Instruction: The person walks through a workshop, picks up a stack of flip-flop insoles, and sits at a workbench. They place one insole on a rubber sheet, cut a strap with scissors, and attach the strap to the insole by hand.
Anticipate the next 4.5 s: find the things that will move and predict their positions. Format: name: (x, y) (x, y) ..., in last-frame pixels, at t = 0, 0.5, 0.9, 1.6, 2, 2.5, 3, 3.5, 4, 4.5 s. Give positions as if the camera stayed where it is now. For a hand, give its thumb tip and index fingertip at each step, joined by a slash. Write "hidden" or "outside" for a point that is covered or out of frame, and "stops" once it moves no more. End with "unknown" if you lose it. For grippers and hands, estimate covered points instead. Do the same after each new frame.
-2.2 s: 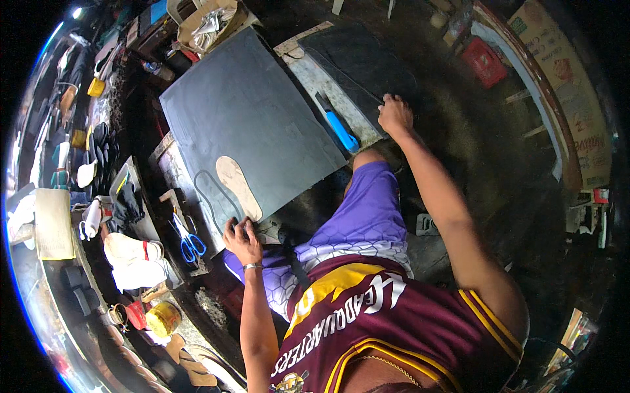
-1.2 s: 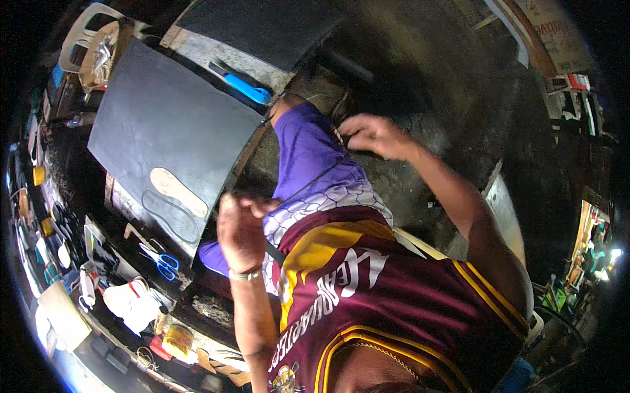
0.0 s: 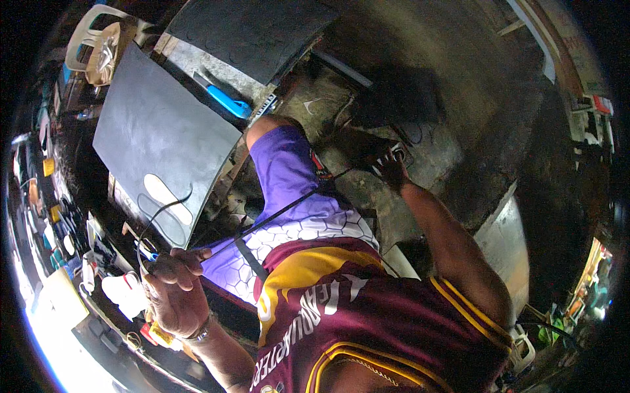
thin black rubber strip: (281, 211) (309, 230) (275, 306) (203, 351) (226, 306) (230, 299) (197, 252) (222, 225) (211, 225) (182, 234)
small gray action camera: (391, 158) (402, 171) (388, 159) (378, 165) hidden hidden hidden hidden hidden hidden
left hand: (140, 279)/(172, 281) (97, 377)/(104, 376) unknown
right hand: (379, 173)/(369, 156) (397, 168)/(401, 147) (389, 175)/(406, 166) (391, 165)/(407, 171) (231, 164)/(244, 178) (156, 218)/(161, 216) (132, 214)/(143, 204) (152, 200)/(149, 186) (138, 198)/(142, 185) (136, 217)/(138, 214)

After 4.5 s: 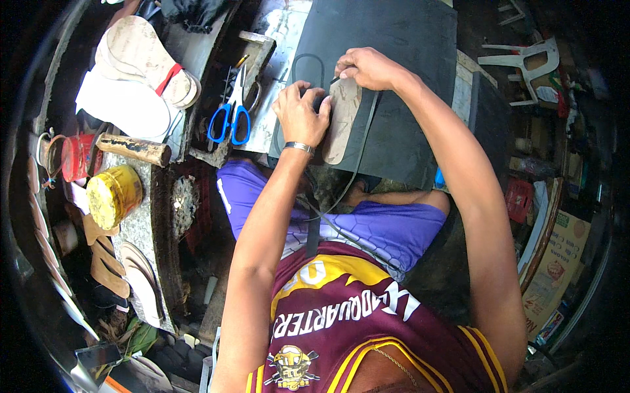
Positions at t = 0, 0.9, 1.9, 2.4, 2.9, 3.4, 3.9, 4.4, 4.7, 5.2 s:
thin black rubber strip: (361, 152) (366, 168) (369, 153) (312, 197) (272, 240) (269, 241) (271, 244) (273, 246) (284, 231) (248, 228)
blue utility knife: (439, 177) (439, 177) hidden hidden (438, 143) (440, 144) (440, 147) (439, 149) (438, 146) (435, 165)
left hand: (329, 100)/(321, 94) (323, 97)/(325, 91) (332, 184)/(330, 172) (293, 213)/(290, 206) (228, 221)/(237, 217) (209, 213)/(217, 211) (217, 224)/(222, 212) (229, 230)/(223, 222) (228, 222)/(223, 212) (193, 222)/(190, 212)
right hand: (344, 72)/(338, 70) (343, 87)/(342, 78) (428, 119)/(427, 105) (431, 145)/(427, 128) (439, 151)/(443, 146) (432, 156)/(441, 149) (430, 159)/(439, 151) (438, 163)/(443, 154) (435, 157)/(440, 148) (231, 135)/(234, 122)

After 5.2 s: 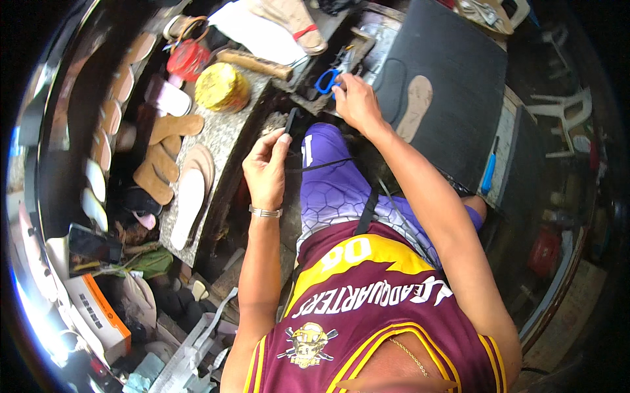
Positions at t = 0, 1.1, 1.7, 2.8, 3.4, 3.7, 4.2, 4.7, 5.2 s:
thin black rubber strip: (335, 163) (320, 169) (326, 170) (384, 167) (412, 144) (423, 132) stops
blue-handled scissors: (337, 75) (352, 179) (353, 175) (481, 150) stops
left hand: (286, 139)/(284, 132) (313, 139)/(315, 137) (323, 141)/(322, 140) (375, 125)/(373, 120) (406, 111)/(400, 113) (416, 94)/(410, 87) stops
right hand: (339, 89)/(343, 82) (345, 198)/(342, 174) (342, 193)/(346, 169) (409, 133)/(408, 127) (426, 109)/(424, 106) (425, 74)/(421, 72) (415, 73)/(412, 73) stops

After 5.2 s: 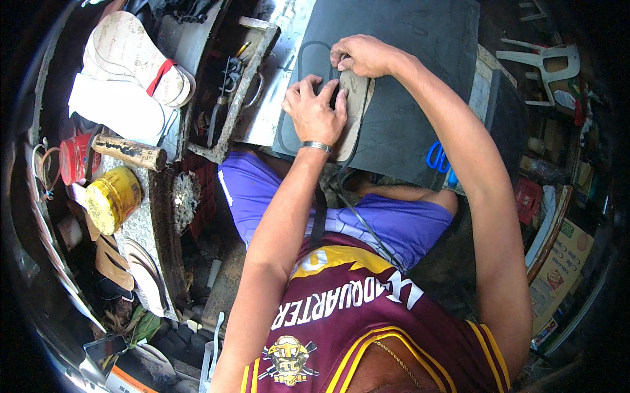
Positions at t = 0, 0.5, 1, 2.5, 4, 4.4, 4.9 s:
left hand: (343, 94)/(336, 83) (344, 93)/(339, 80) (344, 95)/(340, 78) (346, 89)/(347, 62) (353, 83)/(352, 54) stops
right hand: (342, 65)/(338, 62) (346, 64)/(343, 60) (351, 62)/(354, 55) (355, 52)/(355, 46) (368, 48)/(366, 44) (371, 53)/(368, 48) (373, 54)/(372, 49)

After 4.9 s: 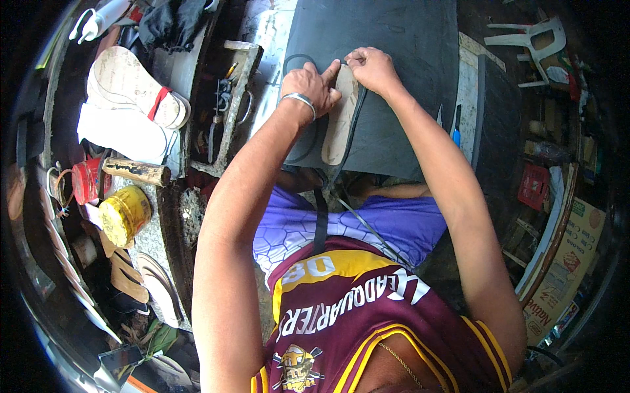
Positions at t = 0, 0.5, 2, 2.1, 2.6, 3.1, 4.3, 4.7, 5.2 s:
thin black rubber strip: (349, 145) (350, 146) (354, 147) (355, 146) (367, 91) (366, 90) (367, 98) (368, 105) (366, 113)
left hand: (337, 90)/(335, 62) (338, 90)/(338, 62) (339, 87)/(335, 64) (351, 91)/(339, 78) (377, 100)/(367, 106) (373, 98)/(365, 108) (375, 107)/(374, 120) (375, 116)/(375, 130) (369, 127)/(370, 137)
right hand: (350, 60)/(350, 56) (352, 63)/(351, 59) (364, 76)/(353, 65) (365, 75)/(353, 65) (363, 72)/(356, 64) (356, 64)/(356, 61) (357, 72)/(357, 64) (358, 74)/(357, 62) (359, 81)/(357, 65)

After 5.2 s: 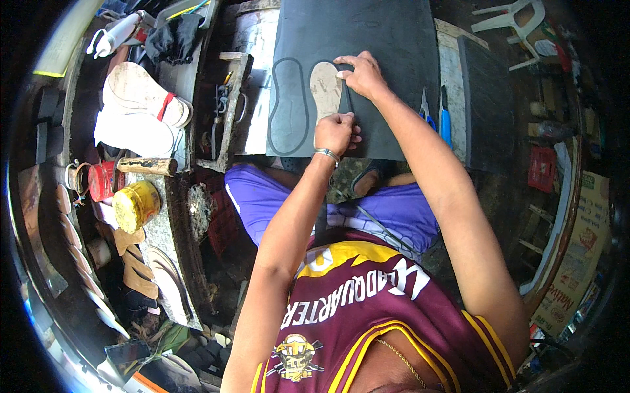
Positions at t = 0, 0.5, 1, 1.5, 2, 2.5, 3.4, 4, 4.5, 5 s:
thin black rubber strip: (348, 101) (346, 105) (340, 103) (340, 104) (338, 111) (336, 121) (334, 133) stops
left hand: (352, 112)/(355, 123) (347, 117)/(348, 127) (340, 113)/(342, 121) (339, 115)/(340, 123) (337, 124)/(339, 134) (334, 135)/(335, 142) (334, 148)/(336, 154) (331, 148)/(331, 155) (330, 152)/(322, 146) (330, 152)/(322, 137)
right hand: (339, 74)/(336, 61) (342, 80)/(340, 64) (340, 77)/(338, 63) (340, 78)/(338, 63) (341, 83)/(339, 66) (340, 90)/(341, 71) (336, 103)/(341, 78) (333, 113)/(340, 83) unknown

